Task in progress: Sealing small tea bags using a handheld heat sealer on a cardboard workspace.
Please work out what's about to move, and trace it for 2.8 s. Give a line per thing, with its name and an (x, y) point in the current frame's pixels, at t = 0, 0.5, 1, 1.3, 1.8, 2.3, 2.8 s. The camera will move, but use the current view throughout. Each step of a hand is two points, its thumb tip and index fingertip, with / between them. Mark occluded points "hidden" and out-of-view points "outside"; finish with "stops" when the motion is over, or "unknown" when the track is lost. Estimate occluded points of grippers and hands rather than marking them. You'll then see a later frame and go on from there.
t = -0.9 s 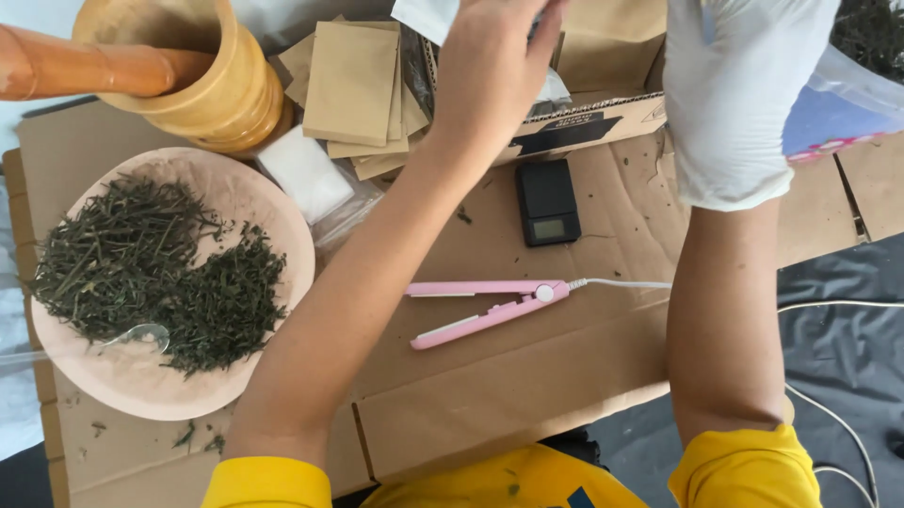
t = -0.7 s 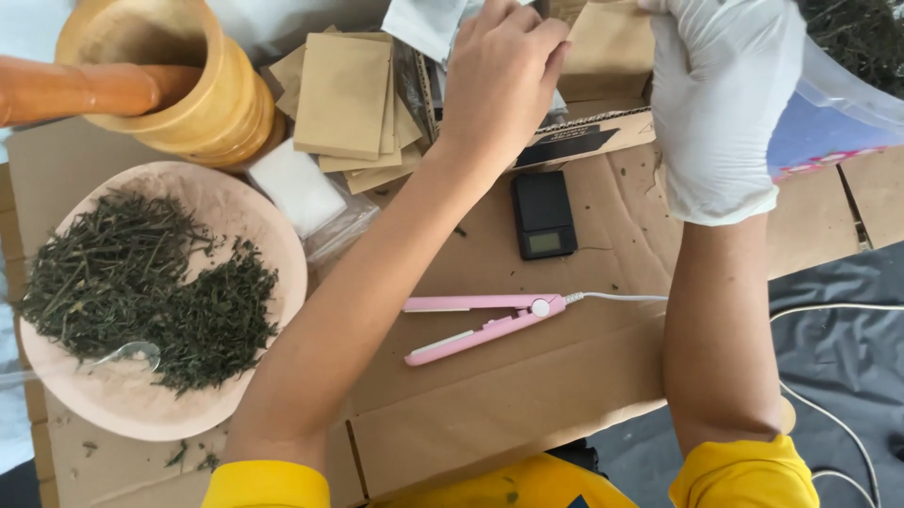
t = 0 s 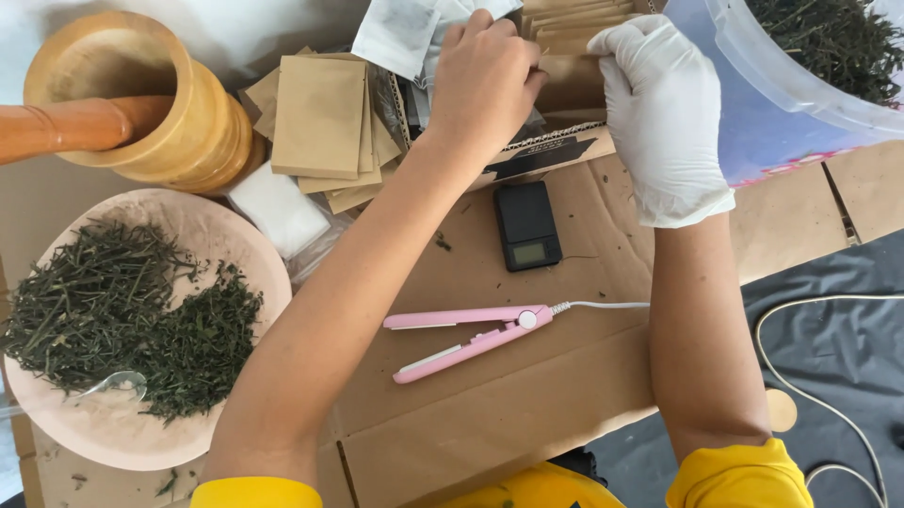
left hand: (545, 71)/(533, 63) (528, 39)/(536, 48) (527, 31)/(540, 33) (477, 122)/(491, 112) (373, 362)/(387, 343) (348, 373)/(360, 355) (367, 317)/(353, 274)
right hand: (613, 64)/(593, 46) (611, 66)/(601, 28) (614, 48)/(612, 39) (574, 188)/(568, 166) (524, 303)/(543, 246) (529, 283)/(546, 243) (388, 267)/(369, 227)

